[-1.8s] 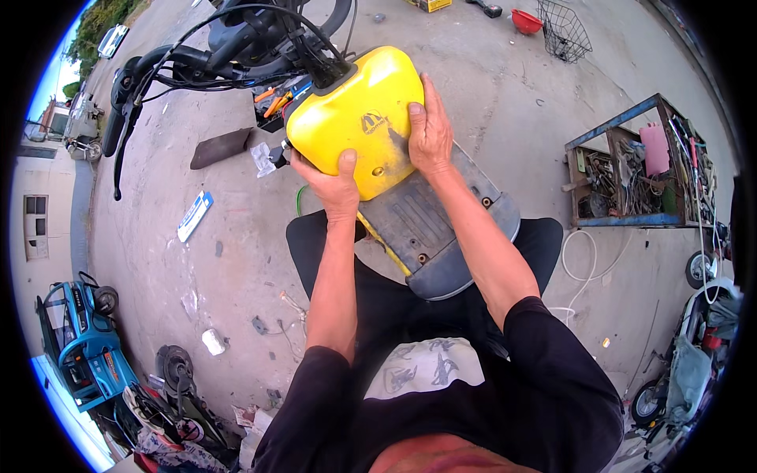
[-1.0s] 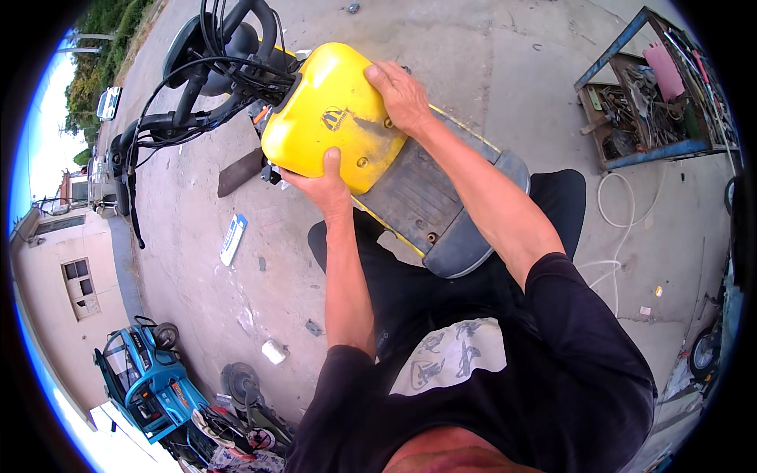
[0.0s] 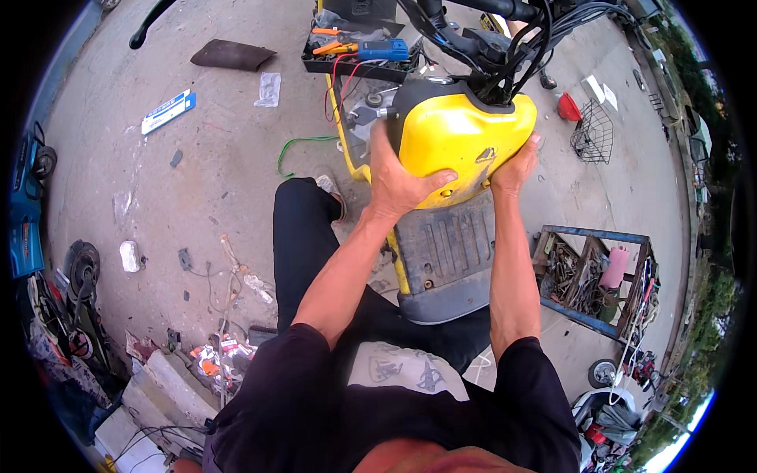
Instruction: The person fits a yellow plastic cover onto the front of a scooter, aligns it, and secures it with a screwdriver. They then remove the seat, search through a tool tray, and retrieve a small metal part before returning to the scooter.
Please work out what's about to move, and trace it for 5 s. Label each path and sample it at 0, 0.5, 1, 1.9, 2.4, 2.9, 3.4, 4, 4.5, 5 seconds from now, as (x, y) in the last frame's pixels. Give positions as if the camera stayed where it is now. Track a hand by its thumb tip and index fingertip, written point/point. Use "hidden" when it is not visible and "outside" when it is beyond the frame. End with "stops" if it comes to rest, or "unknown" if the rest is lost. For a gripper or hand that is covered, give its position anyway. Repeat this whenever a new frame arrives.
yellow plastic scooter cover: (465, 144) (479, 151) (478, 149) (465, 155) (446, 152) (461, 137) (441, 134) (463, 132) (455, 135) (447, 132)
left hand: (452, 173)/(392, 112) (447, 201)/(396, 122) (448, 194)/(397, 120) (437, 205)/(395, 126) (437, 202)/(397, 130) (445, 191)/(397, 125) (440, 185)/(390, 125) (449, 139)/(423, 91) (443, 137)/(405, 80) (432, 130)/(408, 76)
right hand: (540, 133)/(509, 123) (553, 138)/(535, 113) (556, 135)/(542, 115) (497, 160)/(544, 135) (427, 134)/(518, 108) (432, 142)/(535, 125) (429, 104)/(525, 94) (474, 121)/(524, 104) (504, 109)/(497, 107) (488, 104)/(483, 111)

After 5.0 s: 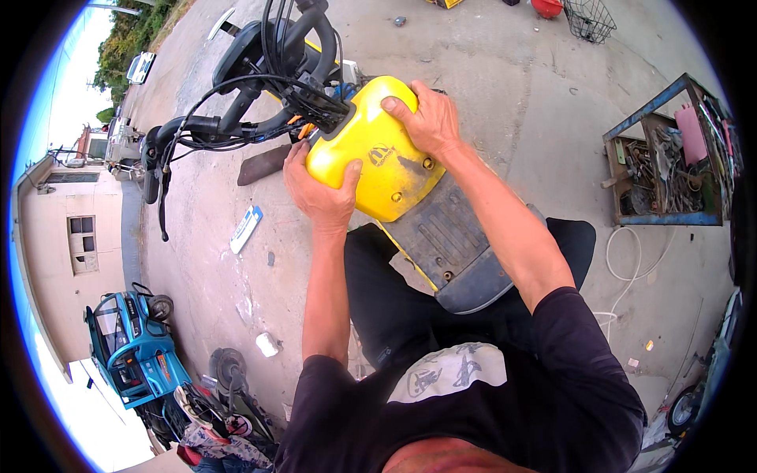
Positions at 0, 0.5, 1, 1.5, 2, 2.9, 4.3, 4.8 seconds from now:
yellow plastic scooter cover: (373, 150) (376, 146) (376, 151) (373, 152) (388, 149) (397, 141) (387, 158) (378, 158)
left hand: (356, 160)/(305, 146) (344, 147)/(310, 139) (336, 159)/(304, 146) (359, 160)/(303, 148) (373, 157)/(314, 161) (413, 180)/(346, 164) (405, 203)/(345, 189) (375, 139)/(322, 126)
right hand: (378, 104)/(406, 99) (385, 101)/(400, 97) (400, 114)/(412, 102) (404, 98)/(410, 92) (423, 77)/(416, 81) (399, 50)/(399, 61) (386, 69)/(393, 68) (385, 79)/(392, 62)

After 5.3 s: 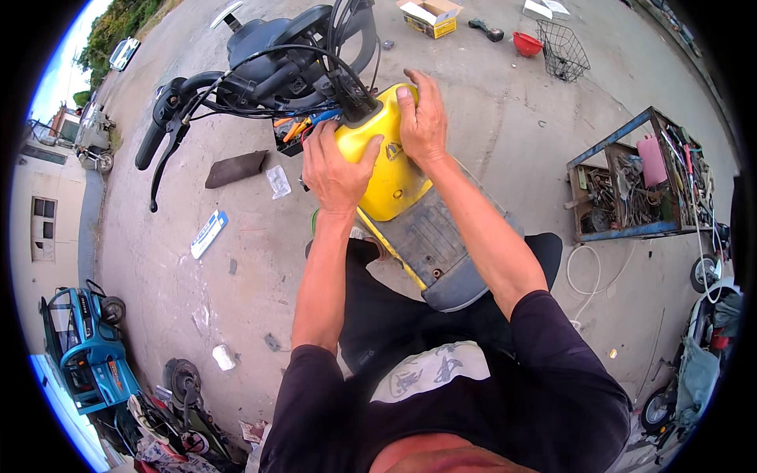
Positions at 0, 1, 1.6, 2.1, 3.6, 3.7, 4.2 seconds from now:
left hand: (374, 136)/(334, 120) (344, 134)/(327, 122) (341, 132)/(325, 120) (355, 145)/(324, 121) (402, 223)/(362, 208) (401, 208)/(352, 194) (414, 211)/(361, 192)
right hand: (402, 90)/(411, 71) (371, 127)/(390, 94) (415, 175)/(434, 145) (449, 224)/(462, 200) (460, 222)/(470, 199) (465, 222)/(474, 199) (449, 206)/(481, 166)

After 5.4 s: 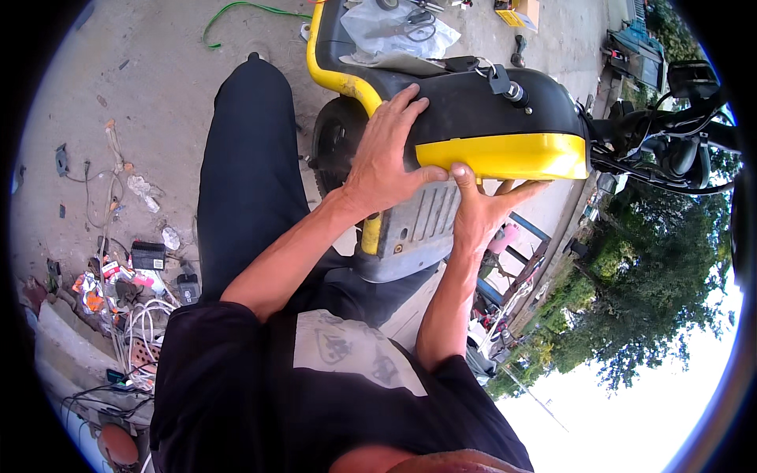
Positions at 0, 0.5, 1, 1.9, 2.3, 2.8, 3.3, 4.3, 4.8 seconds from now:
yellow plastic scooter cover: (502, 157) (506, 172) (504, 166) (504, 170) (505, 173) (500, 162) (519, 141) (527, 150) (550, 175)
left hand: (443, 177)/(423, 100) (447, 178)/(429, 80) (442, 178)/(429, 80) (451, 162)/(436, 77) (452, 167)/(436, 78) (442, 175)/(441, 148) (432, 160)/(428, 126) (421, 164)/(403, 126) (415, 147)/(418, 117)
right hand: (457, 165)/(544, 175) (454, 168)/(546, 171) (556, 203)/(626, 247) (492, 144)/(580, 132) (492, 151)/(580, 140) (478, 148)/(577, 142) (501, 162)/(509, 144) (447, 195)/(482, 165) (495, 169)/(575, 173)

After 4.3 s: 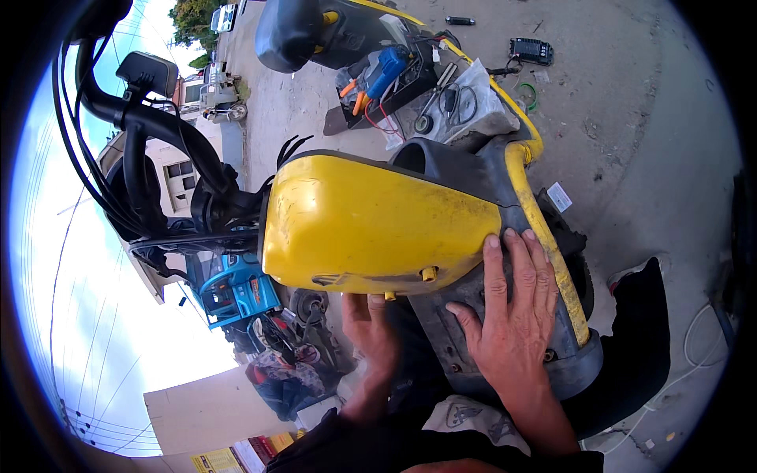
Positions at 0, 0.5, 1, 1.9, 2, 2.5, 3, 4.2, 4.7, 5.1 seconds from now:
yellow plastic scooter cover: (373, 227) (357, 231) (364, 250) (366, 273) (364, 273) (355, 282) (357, 278) (371, 270) (357, 271) (353, 255)
left hand: (376, 291)/(360, 272) (403, 272)/(378, 255) (408, 264)/(399, 243) (413, 266)/(393, 187) (409, 264)/(390, 188) (410, 263)/(374, 197) (406, 276)/(381, 199) (399, 264)/(401, 192) (417, 302)/(385, 266) (436, 292)/(384, 266)
right hand: (458, 306)/(491, 240) (349, 284)/(302, 236) (361, 262)/(305, 229) (368, 261)/(284, 258) (367, 261)/(285, 255) (358, 268)/(286, 253) (382, 281)/(281, 278) unknown

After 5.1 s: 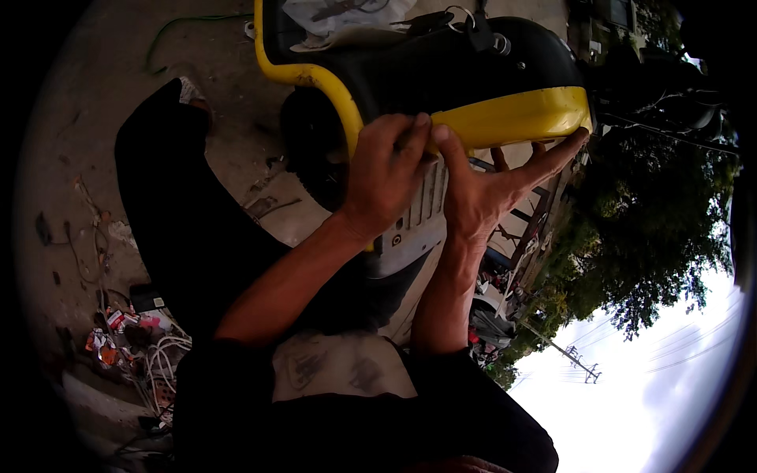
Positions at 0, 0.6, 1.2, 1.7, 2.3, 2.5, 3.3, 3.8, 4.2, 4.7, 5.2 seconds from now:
yellow plastic scooter cover: (509, 118) (513, 128) (517, 128) (505, 134) (501, 130) (500, 129) (484, 131) (506, 97) (503, 93) (429, 22) (417, 10)
left hand: (425, 159)/(431, 120) (418, 152)/(424, 112) (430, 155)/(424, 135) (428, 162)/(430, 125) (443, 157)/(409, 56) (438, 156)/(408, 47) (430, 163)/(410, 48) (416, 135)/(407, 98) (390, 103)/(366, 65) (362, 70)/(340, 37) (353, 65)/(331, 27)
right hand: (446, 133)/(581, 134) (370, 212)/(359, 202) (380, 160)/(386, 136) (487, 112)/(607, 114) (487, 108)/(595, 114) (528, 174)/(621, 157) (517, 98)/(583, 94) (477, 62)/(539, 53) (488, 128)/(559, 131) (507, 250)/(517, 256) (506, 249)/(508, 249)

